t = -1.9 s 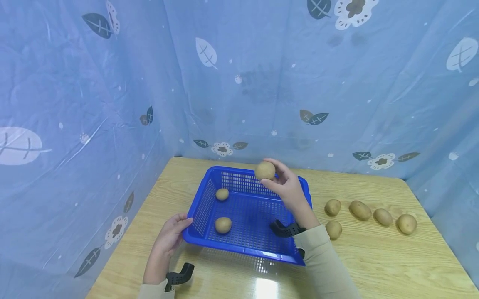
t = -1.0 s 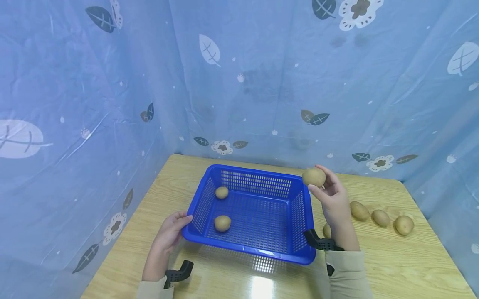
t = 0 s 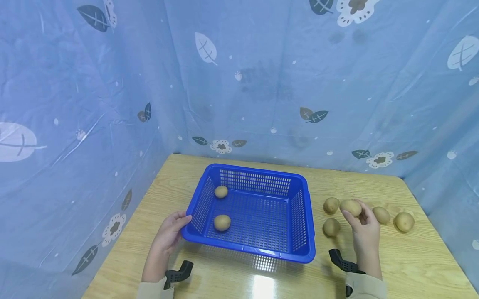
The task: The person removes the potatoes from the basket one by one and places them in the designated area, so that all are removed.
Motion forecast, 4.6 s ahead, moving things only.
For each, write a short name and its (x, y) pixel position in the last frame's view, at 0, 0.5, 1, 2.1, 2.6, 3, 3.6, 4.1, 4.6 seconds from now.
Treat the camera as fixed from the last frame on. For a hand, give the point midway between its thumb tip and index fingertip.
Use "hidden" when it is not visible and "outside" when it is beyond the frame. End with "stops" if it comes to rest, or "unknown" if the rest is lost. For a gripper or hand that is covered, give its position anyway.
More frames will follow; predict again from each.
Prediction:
brown potato: (350, 208) (353, 223) (354, 227) (359, 230) stops
right hand: (352, 205) (356, 222) (358, 226) (366, 227) (373, 226) (369, 215) (345, 204) (335, 194) (320, 184)

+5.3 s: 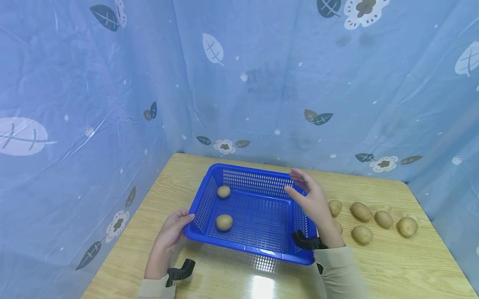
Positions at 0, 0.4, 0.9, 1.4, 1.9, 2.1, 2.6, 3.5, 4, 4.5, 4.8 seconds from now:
right hand: (290, 178) (275, 177) (257, 180) (242, 193) (233, 206) (232, 209) (227, 212) (224, 224) stops

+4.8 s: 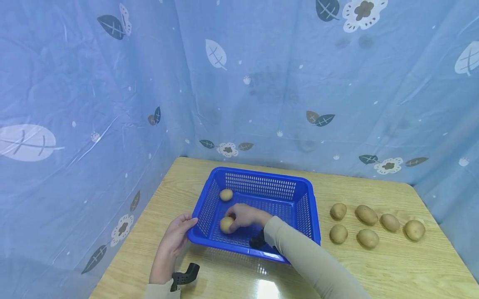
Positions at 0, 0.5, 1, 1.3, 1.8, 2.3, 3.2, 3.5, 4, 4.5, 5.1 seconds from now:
golden oval potato: (228, 224) (229, 218) (233, 206) (235, 197) (238, 187) (247, 176) (271, 186) (285, 187) (315, 188) (335, 198) (357, 210)
right hand: (228, 229) (229, 221) (232, 208) (233, 199) (236, 188) (244, 176) (269, 186) (283, 187) (315, 188) (336, 196) (358, 208)

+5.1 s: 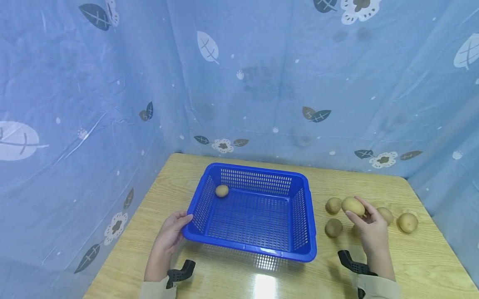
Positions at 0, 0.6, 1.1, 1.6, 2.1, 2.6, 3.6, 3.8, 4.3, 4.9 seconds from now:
golden oval potato: (353, 207) (379, 219) (387, 229) (386, 233) stops
right hand: (354, 204) (381, 215) (390, 226) (390, 230) (391, 231) (392, 232) (404, 235) (406, 235) (402, 224) (368, 211)

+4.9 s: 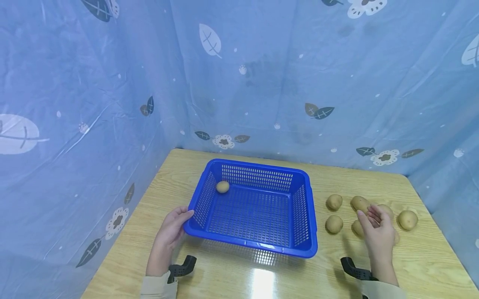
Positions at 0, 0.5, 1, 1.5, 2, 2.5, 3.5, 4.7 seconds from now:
right hand: (369, 208) (351, 193) (342, 176) (318, 167) (292, 163) (272, 160) (239, 163) (230, 181)

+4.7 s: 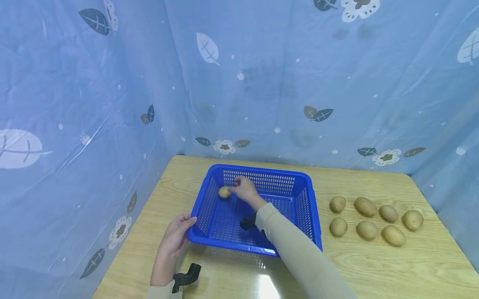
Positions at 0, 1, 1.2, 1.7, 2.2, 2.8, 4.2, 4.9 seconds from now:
small yellow potato: (225, 192) (225, 192) (224, 192) (224, 192) (225, 189) (227, 182) (259, 169) (304, 177)
right hand: (232, 185) (226, 193) (225, 193) (224, 194) (225, 191) (227, 184) (258, 168) (304, 175)

